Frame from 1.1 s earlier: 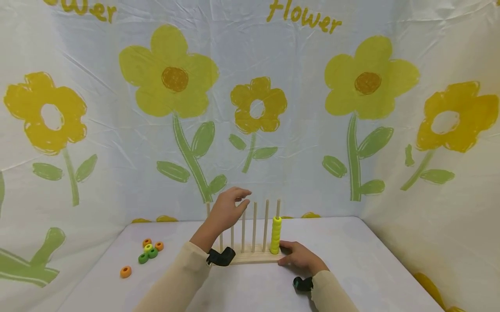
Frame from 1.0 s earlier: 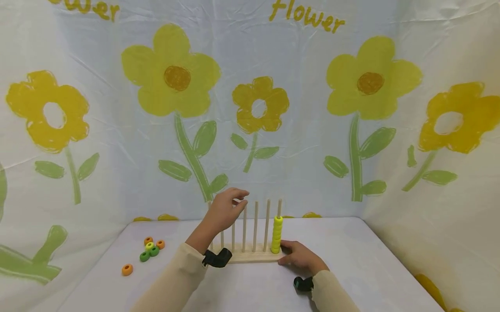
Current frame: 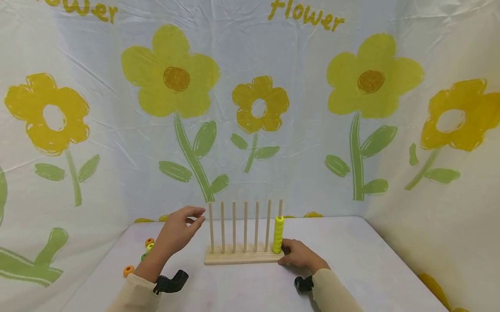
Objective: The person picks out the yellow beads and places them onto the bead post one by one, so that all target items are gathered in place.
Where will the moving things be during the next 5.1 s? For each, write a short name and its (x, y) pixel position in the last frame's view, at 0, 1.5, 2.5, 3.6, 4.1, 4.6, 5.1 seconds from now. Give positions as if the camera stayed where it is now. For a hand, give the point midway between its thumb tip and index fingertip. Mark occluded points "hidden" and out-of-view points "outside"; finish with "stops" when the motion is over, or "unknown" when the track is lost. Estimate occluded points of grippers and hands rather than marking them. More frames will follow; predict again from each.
left hand: (205, 217) (164, 236) (147, 246) (149, 250) stops

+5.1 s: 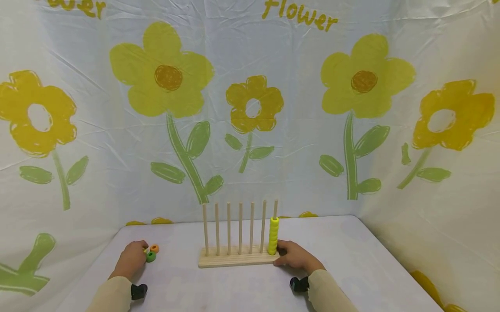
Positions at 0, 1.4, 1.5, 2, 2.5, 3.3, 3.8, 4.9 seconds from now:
yellow bead: (147, 250) (152, 241) (153, 240) (166, 237) (177, 225) (199, 212) (219, 207) (249, 199)
left hand: (143, 255) (152, 242) (154, 242) (168, 238) (179, 226) (201, 213) (220, 208) (252, 200)

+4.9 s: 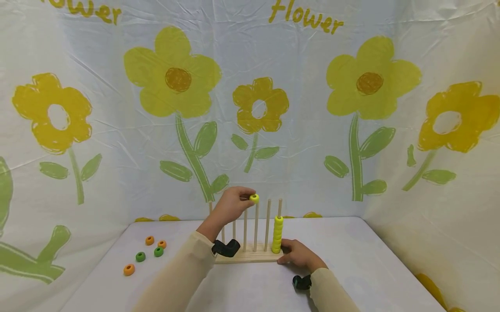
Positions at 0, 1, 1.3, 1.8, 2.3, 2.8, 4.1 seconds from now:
yellow bead: (254, 198) (266, 199) (267, 199) (272, 197) (279, 196) (282, 195) (278, 214)
left hand: (257, 198) (269, 199) (269, 198) (275, 197) (281, 196) (284, 195) (267, 194)

